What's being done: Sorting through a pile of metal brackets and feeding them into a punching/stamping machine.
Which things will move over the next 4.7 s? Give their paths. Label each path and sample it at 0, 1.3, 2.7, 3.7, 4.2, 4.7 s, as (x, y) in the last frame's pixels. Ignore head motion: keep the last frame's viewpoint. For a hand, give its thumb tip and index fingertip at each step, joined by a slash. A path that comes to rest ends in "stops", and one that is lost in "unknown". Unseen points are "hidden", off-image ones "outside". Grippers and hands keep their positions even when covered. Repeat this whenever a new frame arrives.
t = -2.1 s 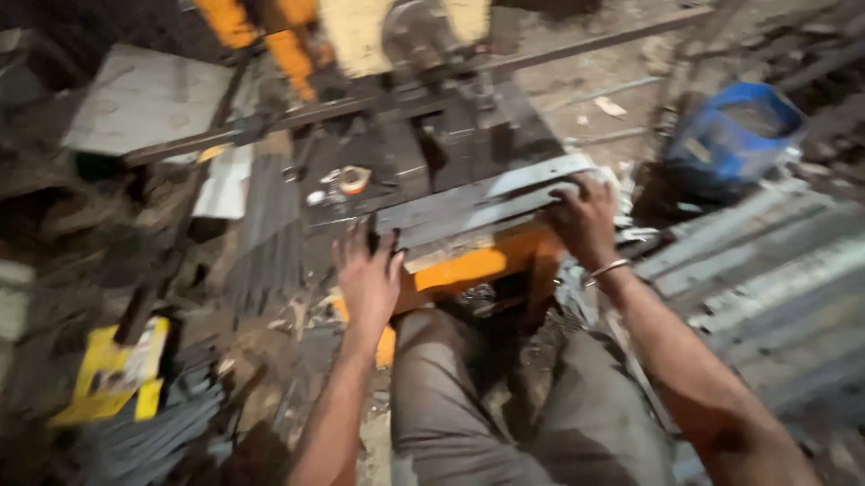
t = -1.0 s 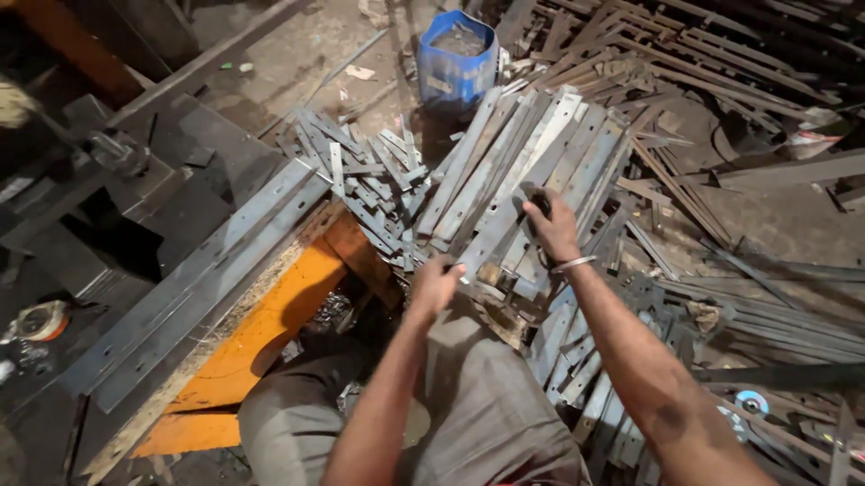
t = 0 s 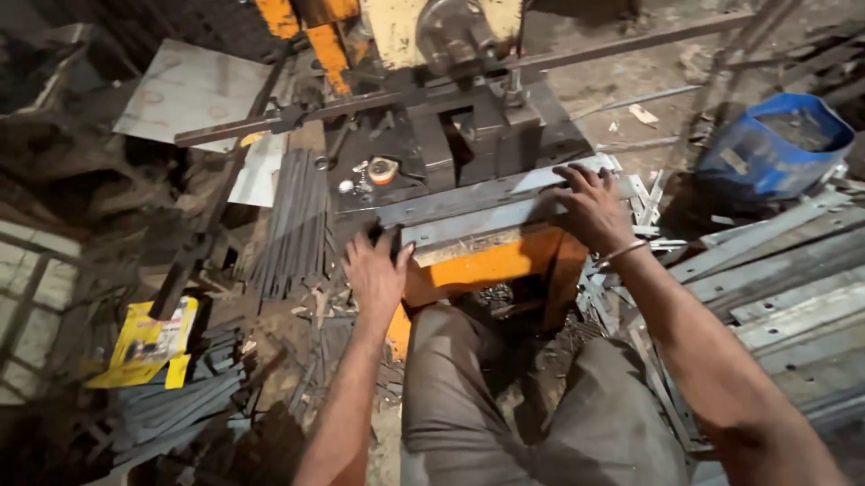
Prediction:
gray punched metal strip: (507, 215) (512, 254) (512, 254) hidden hidden hidden
dark gray punched metal strip: hidden outside (626, 324) (492, 213) (486, 253) (486, 253)
left hand: (413, 250)/(392, 228) (745, 433)/(730, 394) (497, 302)/(500, 321) (393, 245)/(380, 237) (506, 304)/(502, 291) (748, 405)/(728, 374)
right hand: (554, 218)/(546, 195) (830, 357)/(852, 356) (638, 330)/(644, 316) (498, 227)/(519, 182) (598, 294)/(619, 271) (819, 377)/(834, 377)

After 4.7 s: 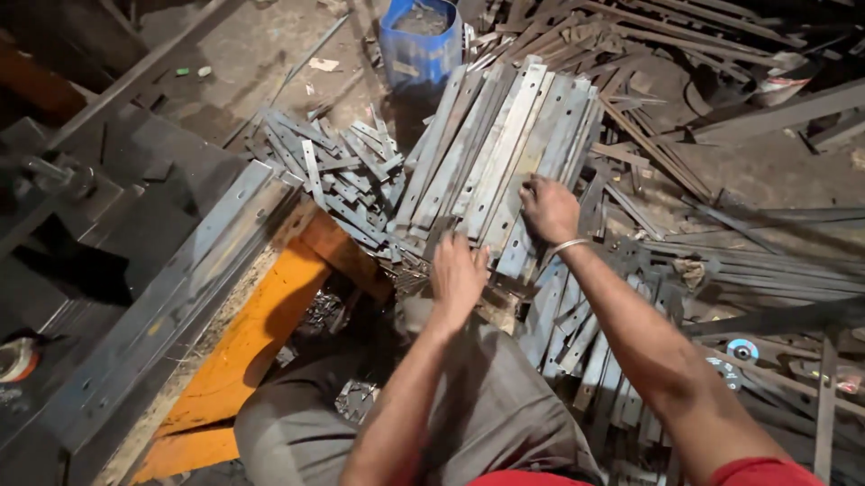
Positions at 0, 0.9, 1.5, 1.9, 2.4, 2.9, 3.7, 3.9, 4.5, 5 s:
gray punched metal strip: (546, 178) (399, 262) (42, 276) (54, 267) (89, 306) (89, 306) (89, 306) (89, 306) (89, 306) hidden
pale gray punched metal strip: hidden hidden hidden hidden hidden (495, 159) (478, 178) (429, 224) (221, 266) (121, 227)
left hand: (489, 250)/(468, 235) (353, 337)/(342, 327) (9, 371)/outside (26, 357)/outside (169, 341)/(129, 323) (449, 253)/(435, 237) (437, 266)/(425, 254) (371, 306)/(364, 302) (57, 367)/(94, 370) outside
right hand: (520, 192)/(528, 185) (438, 235)/(416, 204) (190, 215)/(159, 196) (192, 216)/(169, 187) (277, 236)/(257, 197) (487, 196)/(499, 169) (490, 202)/(500, 169) (473, 206)/(465, 168) (280, 237)/(271, 212) (188, 179)/(177, 158)

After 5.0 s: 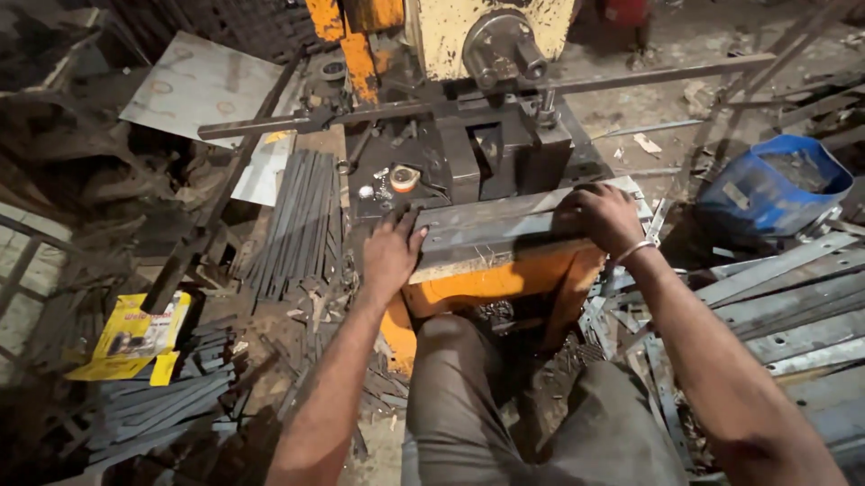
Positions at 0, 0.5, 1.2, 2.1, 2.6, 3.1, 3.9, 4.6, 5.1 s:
pale gray punched metal strip: (522, 224) (517, 247) (514, 276) (514, 276) (514, 276) (514, 276) hidden hidden hidden
silvery punched metal strip: hidden hidden (835, 354) (857, 388) (752, 364) (570, 257) (524, 237) (523, 256) (523, 256)
left hand: (423, 233)/(415, 209) (413, 244)/(400, 221) (699, 402)/(693, 383) (719, 406)/(705, 386) (574, 387)/(583, 374) (427, 278)/(431, 256) (420, 264)/(409, 242) (711, 414)/(705, 390) (747, 428)/(729, 409)
right hand: (564, 220)/(568, 204) (557, 229)/(564, 205) (808, 385)/(835, 380) (812, 395)/(821, 398) (725, 371)/(724, 337) (627, 260)/(626, 230) (572, 242)/(579, 213) (807, 397)/(836, 386) (810, 403)/(833, 399)

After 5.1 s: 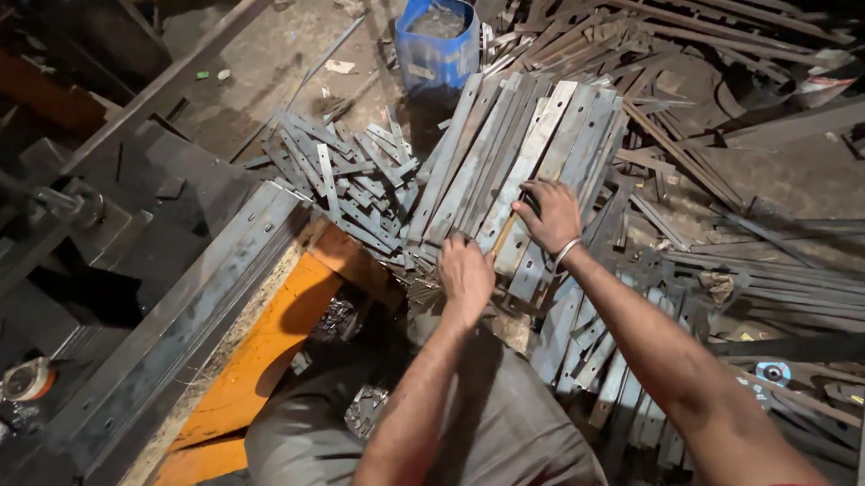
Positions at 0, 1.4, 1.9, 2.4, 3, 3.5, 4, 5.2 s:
whitish punched metal strip: (524, 169) (250, 293) (115, 268) (145, 313) (145, 313) (145, 313) (145, 313) hidden
yellow-stained punched metal strip: (527, 196) (527, 196) (527, 196) (527, 196) (527, 196) (516, 199) (450, 255) (112, 269)
left hand: (493, 254)/(477, 249) (136, 389)/(128, 374) (32, 354)/outside (36, 363)/outside (473, 276)/(457, 254) (482, 295)/(463, 275) (386, 336)/(390, 336) outside
right hand: (513, 204)/(525, 186) (357, 228)/(331, 197) (225, 183)/(210, 168) (231, 189)/(212, 164) (531, 189)/(545, 166) (544, 207)/(554, 187) (487, 249)/(499, 204) (196, 245)/(165, 196)

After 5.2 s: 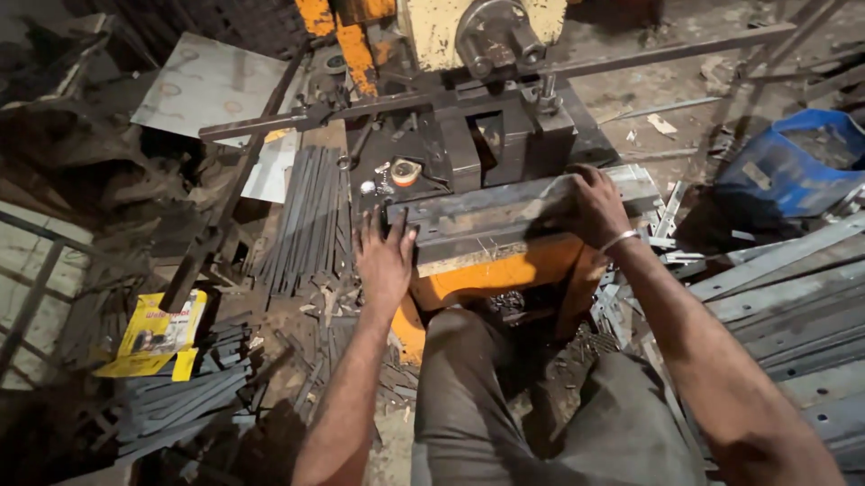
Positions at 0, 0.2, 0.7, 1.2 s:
yellow-stained punched metal strip: (520, 205) (523, 206) (502, 235) (502, 235)
left hand: (413, 232)/(402, 211) (413, 231)/(401, 207) (522, 309)/(517, 287) (768, 423)/(751, 393)
right hand: (549, 223)/(562, 184) (550, 217)/(558, 174) (642, 314)/(677, 280) (825, 369)/(857, 362)

